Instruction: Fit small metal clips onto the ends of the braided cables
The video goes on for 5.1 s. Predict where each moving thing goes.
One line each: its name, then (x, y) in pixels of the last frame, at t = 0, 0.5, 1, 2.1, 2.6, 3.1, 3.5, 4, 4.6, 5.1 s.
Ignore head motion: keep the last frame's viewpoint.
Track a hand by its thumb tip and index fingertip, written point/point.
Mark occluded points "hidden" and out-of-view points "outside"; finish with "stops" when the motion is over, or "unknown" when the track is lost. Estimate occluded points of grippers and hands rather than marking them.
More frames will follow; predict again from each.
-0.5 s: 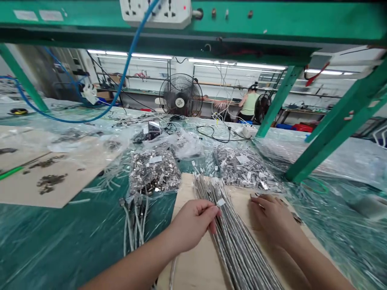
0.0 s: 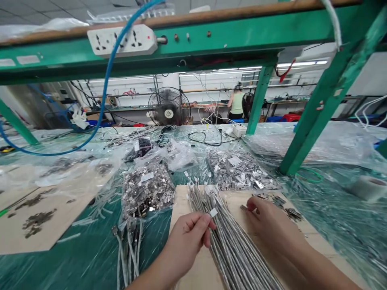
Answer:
braided cable with connector end: (211, 215) (212, 217) (223, 228) (219, 235) outside outside (222, 236) outside outside (189, 264)
small metal clip: (244, 207) (239, 218) (230, 224) (226, 231) (228, 238) (227, 234) (224, 236) (226, 235) stops
left hand: (211, 211)/(215, 229) (210, 212)/(216, 229) (225, 229)/(228, 248) (222, 223)/(224, 249) (228, 233)/(225, 254) (226, 233)/(228, 246) (222, 231)/(224, 248) (225, 235)/(223, 248) (225, 234)/(221, 248) (189, 208)/(189, 220)
right hand: (250, 210)/(249, 212) (236, 216)/(234, 215) (232, 224)/(229, 223) (227, 225)/(226, 237) (227, 229)/(235, 252) (227, 225)/(231, 247) (225, 229)/(228, 248) (225, 228)/(234, 253) (226, 229)/(232, 252) (225, 225)/(232, 247)

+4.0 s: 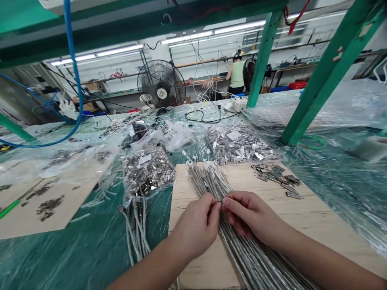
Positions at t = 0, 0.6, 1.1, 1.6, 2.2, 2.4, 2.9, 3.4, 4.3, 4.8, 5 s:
braided cable with connector end: (178, 282) (176, 268) (187, 232) (186, 230) (181, 264) (182, 264) (207, 209) stops
left hand: (220, 205)/(218, 215) (220, 204)/(217, 216) (184, 185)/(185, 195) (156, 183)/(154, 187) (214, 202)/(217, 200) (215, 204)/(221, 203) (220, 206)/(221, 200) (221, 207)/(226, 203) (221, 210)/(223, 215) (220, 211)/(226, 207) (221, 210)/(227, 208)
right hand: (220, 198)/(229, 218) (221, 199)/(227, 218) (220, 196)/(227, 214) (220, 196)/(226, 214) (222, 195)/(225, 211) (222, 194)/(224, 209) (222, 195)/(230, 214) stops

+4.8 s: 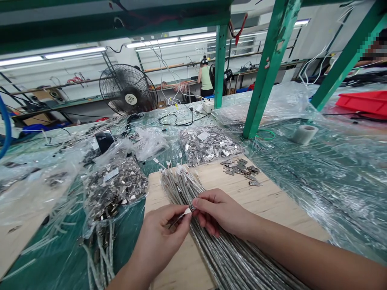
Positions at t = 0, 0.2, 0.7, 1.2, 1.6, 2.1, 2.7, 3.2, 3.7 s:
braided cable with connector end: (176, 222) (176, 221) (176, 218) (152, 270) (152, 274) (154, 277) (150, 280) outside outside
shiny metal cover clip: (187, 211) (188, 210) (190, 208) (192, 206) (191, 207) (192, 205) (191, 218) (194, 206) (189, 212)
left hand: (190, 216)/(196, 210) (191, 215)/(197, 212) (192, 213)/(196, 210) (187, 208)/(190, 217) (188, 208)/(186, 225) (189, 205)/(186, 223) (194, 216)/(189, 234) (191, 212)/(197, 213) (187, 216)/(189, 235)
right hand: (191, 200)/(197, 217) (191, 200)/(198, 218) (191, 201)/(198, 218) (193, 195)/(198, 214) (191, 197)/(195, 214) (193, 195)/(194, 214) (189, 215)/(200, 224) (193, 198)/(197, 212) (192, 211)/(190, 216)

